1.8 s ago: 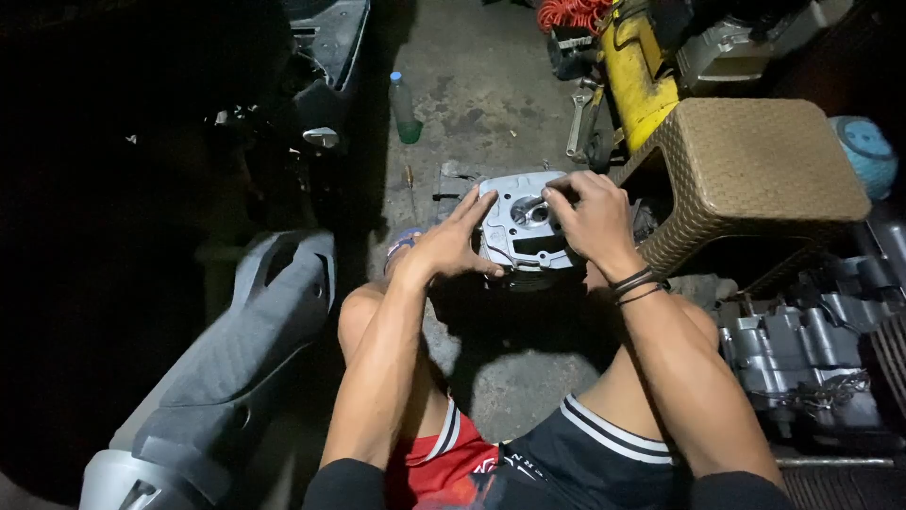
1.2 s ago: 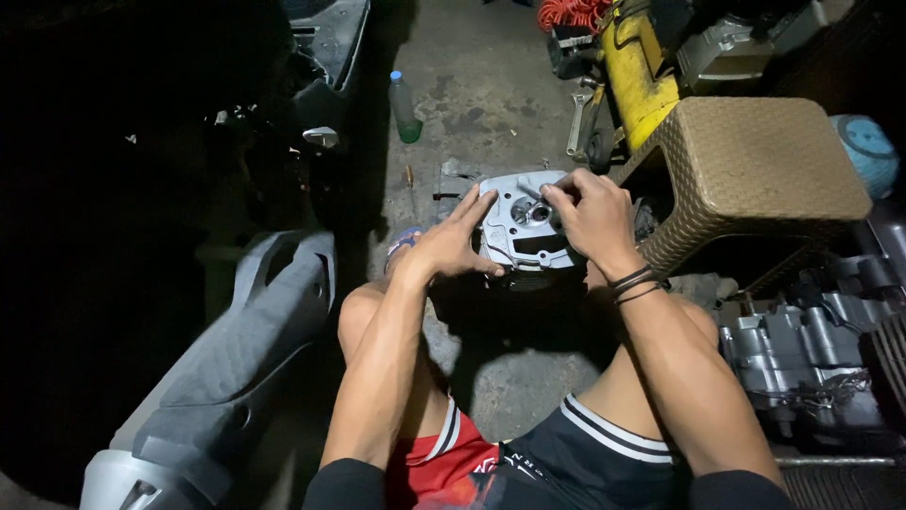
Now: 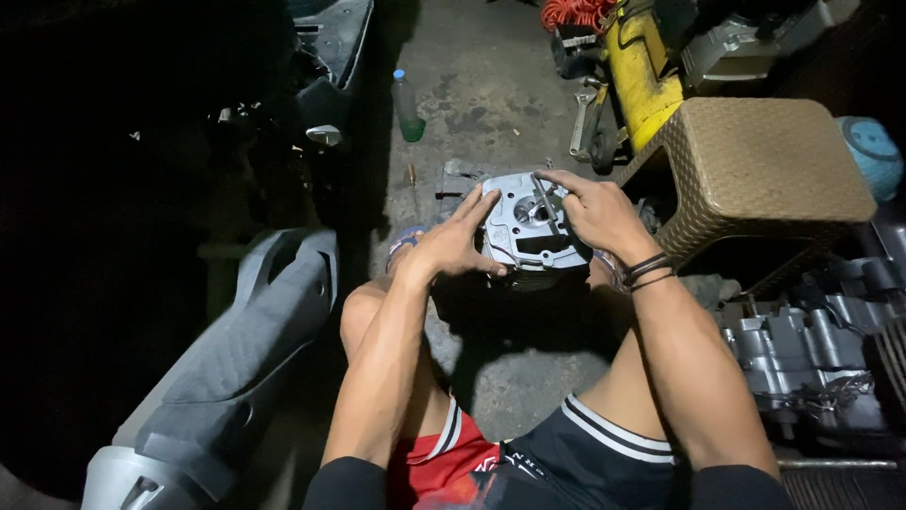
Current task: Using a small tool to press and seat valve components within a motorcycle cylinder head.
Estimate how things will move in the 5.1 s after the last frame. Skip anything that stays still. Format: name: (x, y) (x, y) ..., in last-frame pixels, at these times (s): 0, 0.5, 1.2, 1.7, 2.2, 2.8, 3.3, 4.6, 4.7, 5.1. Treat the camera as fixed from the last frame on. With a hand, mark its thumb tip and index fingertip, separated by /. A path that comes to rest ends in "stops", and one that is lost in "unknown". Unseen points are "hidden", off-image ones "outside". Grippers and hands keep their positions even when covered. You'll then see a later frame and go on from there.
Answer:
right hand: (575, 200)/(542, 175) (598, 223)/(573, 204) (540, 213)/(535, 197) (525, 205)/(538, 180) (544, 206)/(553, 187) (550, 246)/(553, 220) (513, 211)/(532, 180) (551, 239)/(557, 216) (544, 243)/(542, 214) (569, 213)/(567, 187)

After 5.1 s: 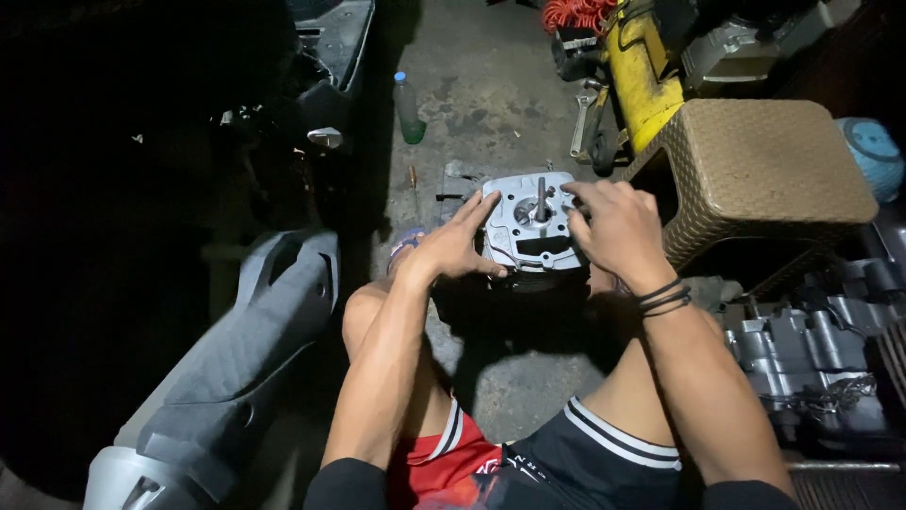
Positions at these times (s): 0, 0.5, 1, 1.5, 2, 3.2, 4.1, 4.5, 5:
metal T-handle valve tool: (542, 200) (543, 201) (578, 175) (589, 177) (531, 203) (533, 203) (532, 201) (534, 195) (621, 178)
left hand: (501, 272)/(494, 193) (503, 270)/(496, 193) (501, 270)/(494, 192) (501, 268)/(494, 192) (503, 271)/(496, 192) (503, 275)/(496, 194) (518, 236)/(506, 176) (514, 206)/(521, 191) (512, 209)/(517, 195)
right hand: (570, 214)/(567, 188) (547, 208)/(540, 186) (595, 176)/(600, 148) (609, 169)/(610, 153) (544, 206)/(538, 185) (544, 209)/(540, 190) (539, 209)/(542, 191) (545, 196)/(545, 173) (651, 162)/(651, 138)

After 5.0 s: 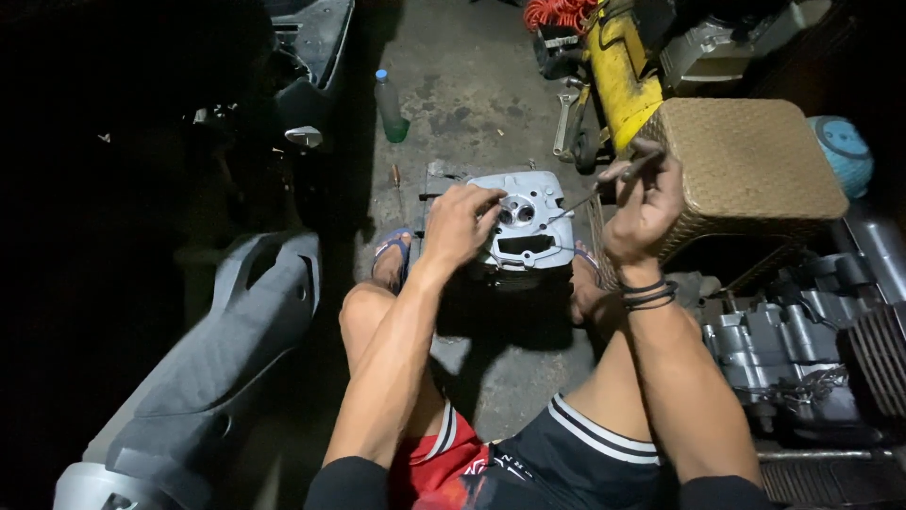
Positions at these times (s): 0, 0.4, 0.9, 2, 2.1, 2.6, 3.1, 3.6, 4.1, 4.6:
metal T-handle valve tool: (606, 180) (571, 186) (496, 198) (503, 207) (508, 208) (505, 202) stops
right hand: (636, 164)/(635, 140) (591, 178)/(582, 153) (504, 202)/(505, 181) (524, 228)/(532, 204) (524, 223)/(528, 203) (510, 231)/(515, 231) (512, 227)/(520, 226) (508, 230)/(515, 229) (506, 230)/(515, 221) (511, 231)/(516, 232)

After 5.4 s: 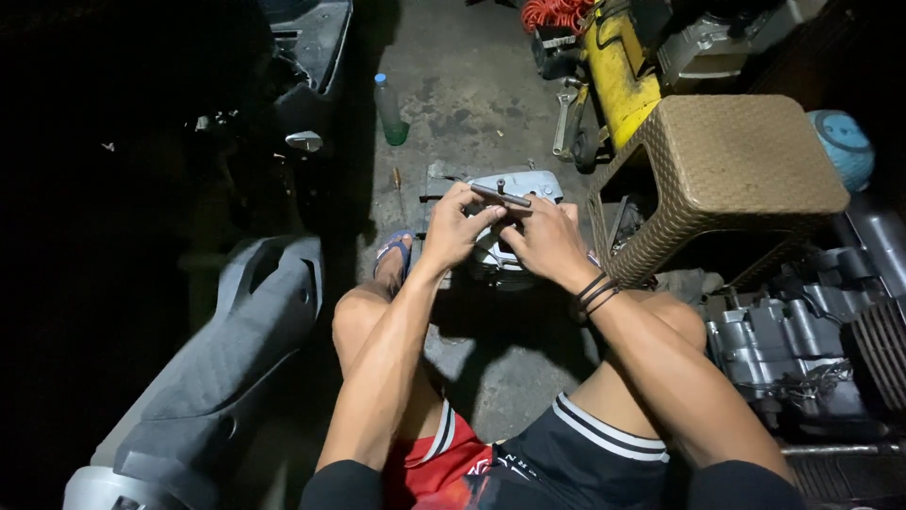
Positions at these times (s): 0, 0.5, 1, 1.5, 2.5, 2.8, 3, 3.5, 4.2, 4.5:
metal T-handle valve tool: (501, 197) (510, 195) (524, 185) (515, 187) (516, 187) (502, 200) (510, 190) (510, 191) (505, 196) (514, 189)
left hand: (503, 213)/(494, 210) (460, 205)/(464, 193) (466, 213)/(459, 212) (466, 215)/(455, 218) stops
right hand: (505, 232)/(511, 225) (505, 225)/(512, 225) (509, 206)/(520, 214) (509, 216)/(522, 220) (513, 215)/(519, 219) (500, 227)/(515, 228) (506, 217)/(517, 220) (502, 219)/(512, 220) (503, 223)/(514, 221) (508, 215)/(516, 216)

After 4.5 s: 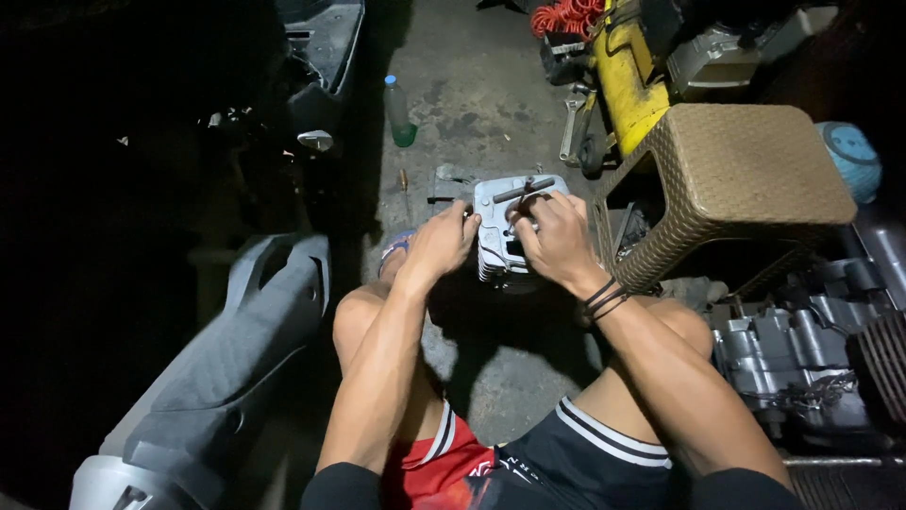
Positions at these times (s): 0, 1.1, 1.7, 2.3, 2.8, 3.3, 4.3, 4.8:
metal T-handle valve tool: (522, 193) (519, 195) (513, 200) (511, 203) (634, 161) (621, 158) (517, 169) (540, 162)
left hand: (474, 220)/(463, 221) (475, 220)/(463, 223) (475, 220)/(464, 223) (475, 220)/(464, 223) (474, 220)/(462, 223) (474, 221)/(461, 224) (490, 216)/(490, 203) (493, 220)/(493, 209)
right hand: (516, 218)/(524, 220) (512, 218)/(521, 219) (508, 223)/(521, 223) (504, 225)/(518, 223) (604, 167)/(603, 166) (588, 165)/(593, 171) (524, 190)/(528, 185) (541, 179)/(537, 182)

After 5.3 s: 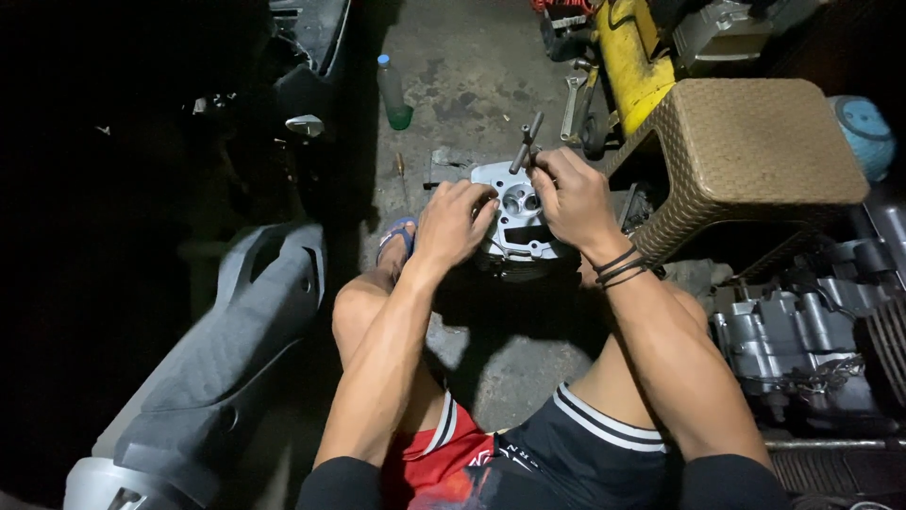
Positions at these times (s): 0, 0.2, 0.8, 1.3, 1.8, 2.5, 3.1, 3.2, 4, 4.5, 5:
metal T-handle valve tool: (528, 146) (528, 146) (527, 143) (525, 144) (515, 149) (505, 171) (509, 178) stops
right hand: (534, 169)/(532, 164) (534, 169)/(532, 165) (534, 166)/(532, 160) (533, 166)/(529, 161) (526, 171)/(523, 165) (521, 192)/(523, 185) (527, 197)/(529, 193) stops

